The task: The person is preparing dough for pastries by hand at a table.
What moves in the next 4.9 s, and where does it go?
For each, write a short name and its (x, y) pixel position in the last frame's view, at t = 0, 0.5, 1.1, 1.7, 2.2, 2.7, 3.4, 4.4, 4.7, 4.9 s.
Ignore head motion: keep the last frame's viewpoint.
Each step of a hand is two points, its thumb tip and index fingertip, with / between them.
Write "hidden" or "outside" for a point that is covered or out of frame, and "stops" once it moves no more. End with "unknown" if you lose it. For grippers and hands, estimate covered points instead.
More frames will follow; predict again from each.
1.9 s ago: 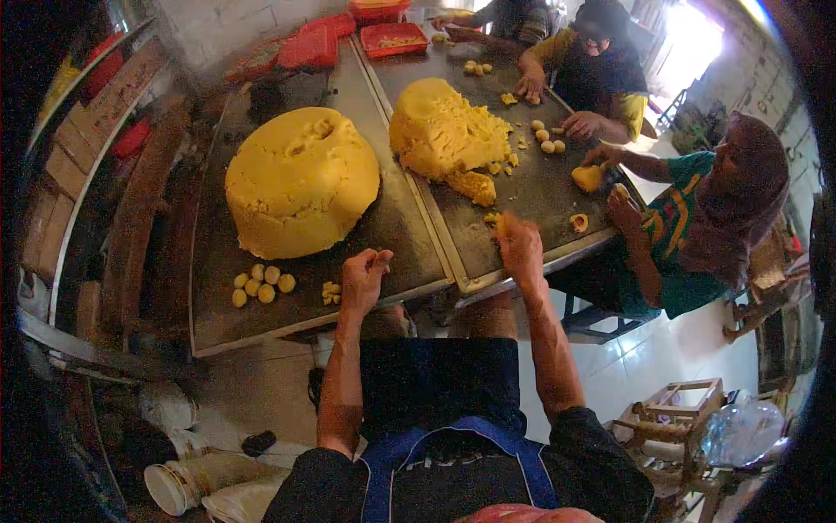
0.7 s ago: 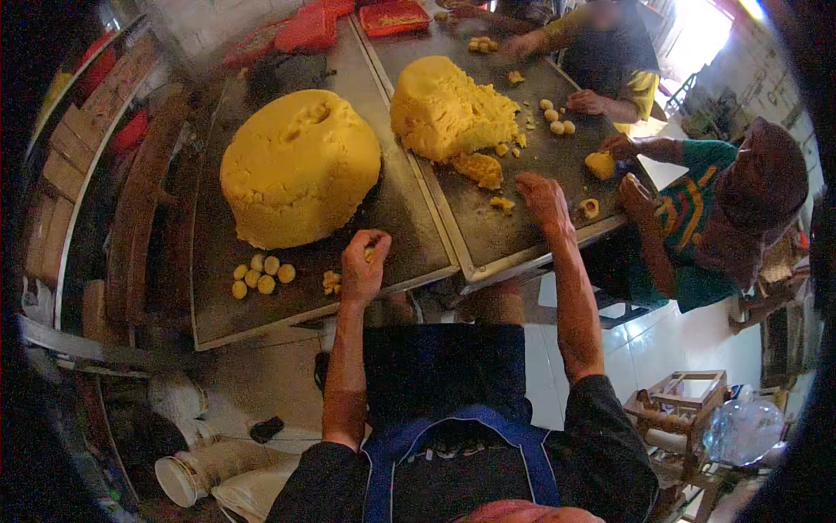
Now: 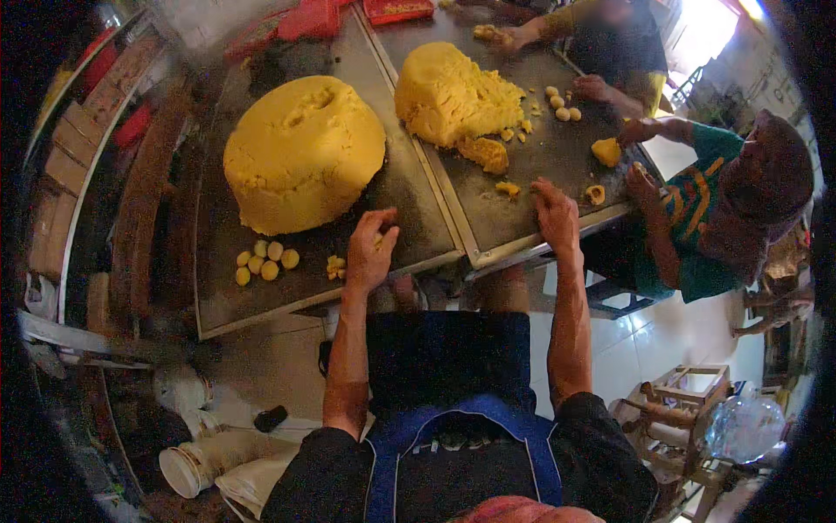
yellow dough ball: (379, 241) (407, 241) (408, 246) (297, 267) (282, 282) stops
left hand: (401, 221)/(395, 218) (424, 243)/(411, 229) (409, 210)/(407, 207) (309, 268)/(273, 258) (323, 262)/(306, 250) (339, 265)/(330, 252) (339, 257)/(330, 259) (394, 244)/(388, 241) (388, 236)/(386, 229) (392, 239)/(387, 233)
right hand: (538, 192)/(538, 182) (542, 193)/(545, 184) (541, 197)/(545, 186) (570, 191)/(560, 181) (540, 193)/(544, 181) (544, 192)/(549, 180) (540, 196)/(544, 185) (538, 194)/(540, 184) stops

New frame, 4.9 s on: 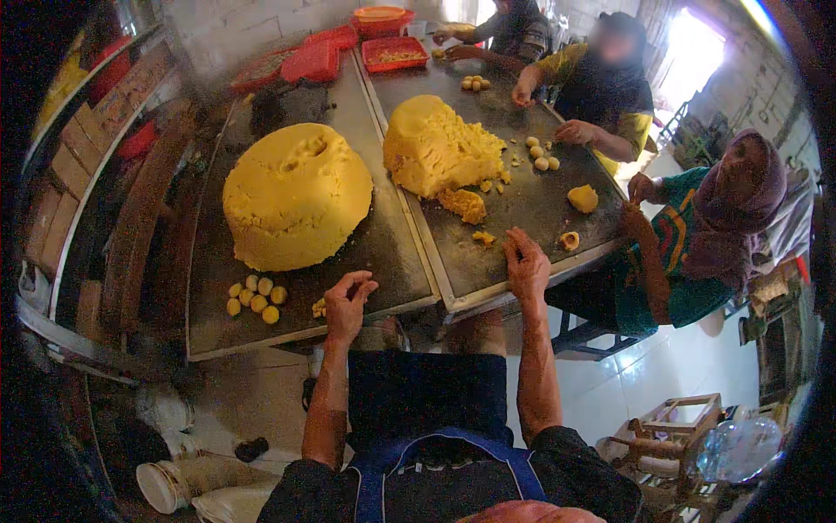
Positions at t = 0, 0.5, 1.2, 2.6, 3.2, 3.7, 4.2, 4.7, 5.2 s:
left hand: (374, 281)/(369, 275) (369, 277)/(368, 271) (400, 291)/(382, 282) (399, 257)/(392, 245) (393, 245)/(386, 231) (355, 243)/(353, 245) (378, 279)/(377, 281) (405, 288)/(402, 273) (418, 269)/(418, 270)
right hand: (511, 243)/(513, 233) (508, 244)/(514, 230) (517, 240)/(521, 226) (490, 249)/(494, 240) (504, 246)/(503, 238) (504, 248)/(513, 236) (396, 298)/(396, 286) (405, 292)/(402, 275) (420, 280)/(418, 246)

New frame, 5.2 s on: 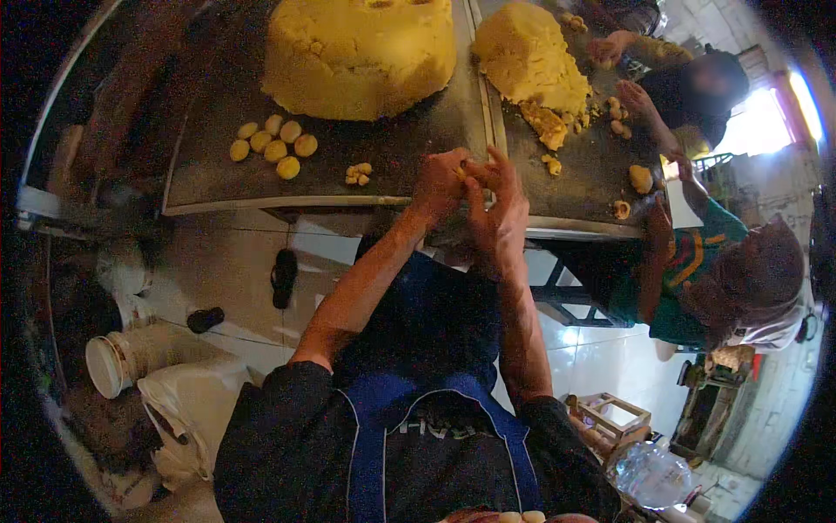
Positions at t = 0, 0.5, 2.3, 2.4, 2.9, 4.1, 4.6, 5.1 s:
yellow dough ball: (465, 171) (469, 171) (470, 167) (474, 168) (472, 169) (474, 166) (482, 170) (471, 165)
left hand: (482, 170)/(476, 170) (485, 164)/(475, 160) (493, 187)/(467, 176) (500, 189)/(471, 175) (488, 176)/(483, 169) (494, 175)/(488, 131) (496, 167)/(489, 169) (498, 170)/(484, 164)
right hand: (484, 182)/(499, 146) (483, 179)/(485, 133) (566, 181)/(571, 164) (568, 179)/(567, 162) (487, 188)/(481, 157) (497, 170)/(523, 136) (496, 189)/(511, 152) (559, 154)/(561, 148)

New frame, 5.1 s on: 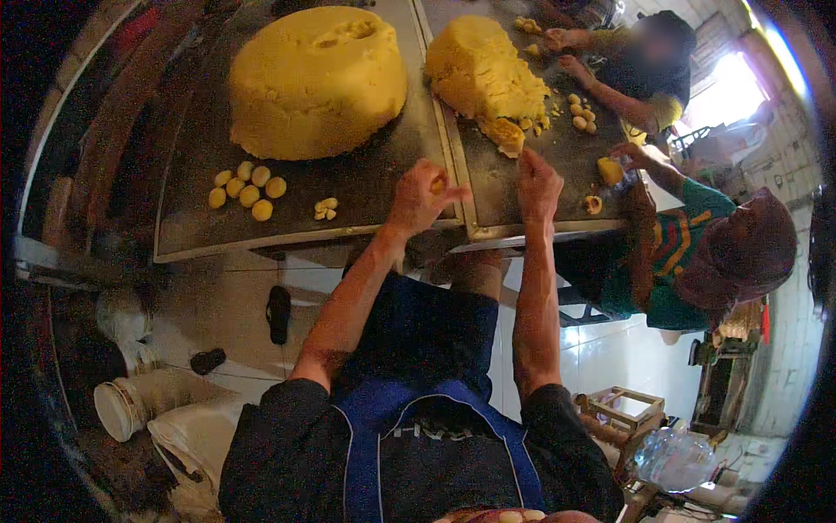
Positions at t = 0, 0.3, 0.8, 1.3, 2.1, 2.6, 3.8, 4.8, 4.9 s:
yellow dough ball: (438, 184) (430, 174) (405, 179) (400, 178) (392, 176) hidden (421, 197) (203, 210) (229, 189)
left hand: (464, 186)/(450, 182) (453, 172)/(447, 173) (436, 180)/(412, 183) (417, 159)/(411, 183) (413, 167)/(414, 174) (379, 153)/(384, 176) (419, 191)/(414, 187) (233, 187)/(209, 175) (236, 191)/(217, 178)
right hand: (524, 160)/(526, 153) (512, 157)/(509, 148) (514, 187)/(520, 173) (532, 176)/(535, 164) (523, 189)/(519, 178) (519, 181)/(522, 169) (510, 184)/(512, 175) (525, 185)/(531, 175) (528, 188)/(533, 178)

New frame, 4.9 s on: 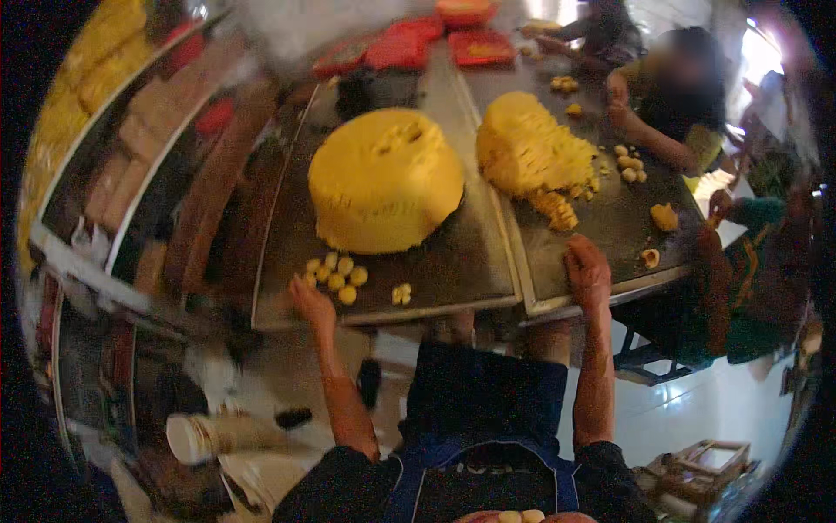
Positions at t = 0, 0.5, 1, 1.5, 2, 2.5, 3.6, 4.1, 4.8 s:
yellow dough ball: (308, 281) (299, 291) (293, 291) (284, 293) (298, 300) (298, 300) (298, 300) (298, 300) hidden
left hand: (315, 281)/(298, 270) (305, 285)/(289, 277) (290, 287)/(284, 281) (295, 288)/(282, 281) (291, 291)/(274, 277) (287, 292)/(279, 279) (566, 222)/(555, 192) (554, 240)/(533, 223) (400, 58)/(403, 67)
right hand: (573, 256)/(577, 245) (553, 258)/(557, 243) (550, 264)/(559, 248) (555, 254)/(557, 238) (556, 248)/(563, 231) (556, 253)/(593, 224) (547, 264)/(584, 233) (566, 213)/(571, 193) (462, 126)/(490, 114)

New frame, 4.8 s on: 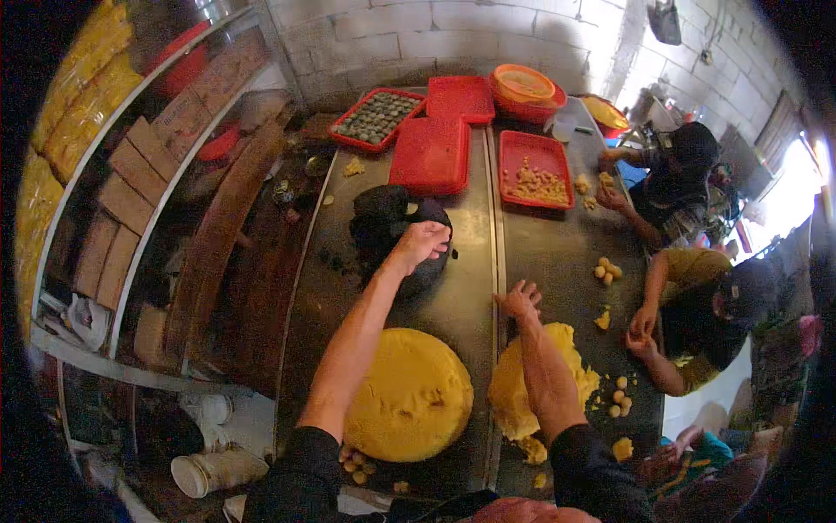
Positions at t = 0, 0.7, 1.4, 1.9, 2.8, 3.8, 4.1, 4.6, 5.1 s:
left hand: (448, 232)/(448, 234) (492, 295)/(489, 277) (502, 309)/(496, 285) (490, 327)/(492, 286) (483, 311)/(484, 284) (476, 301)/(479, 281) (474, 301)/(476, 278) (474, 305)/(479, 281) (474, 306)/(479, 284)
right hand: (493, 297)/(526, 280) (493, 308)/(528, 285) (506, 315)/(527, 284) (505, 323)/(525, 288) (500, 323)/(517, 285) stops

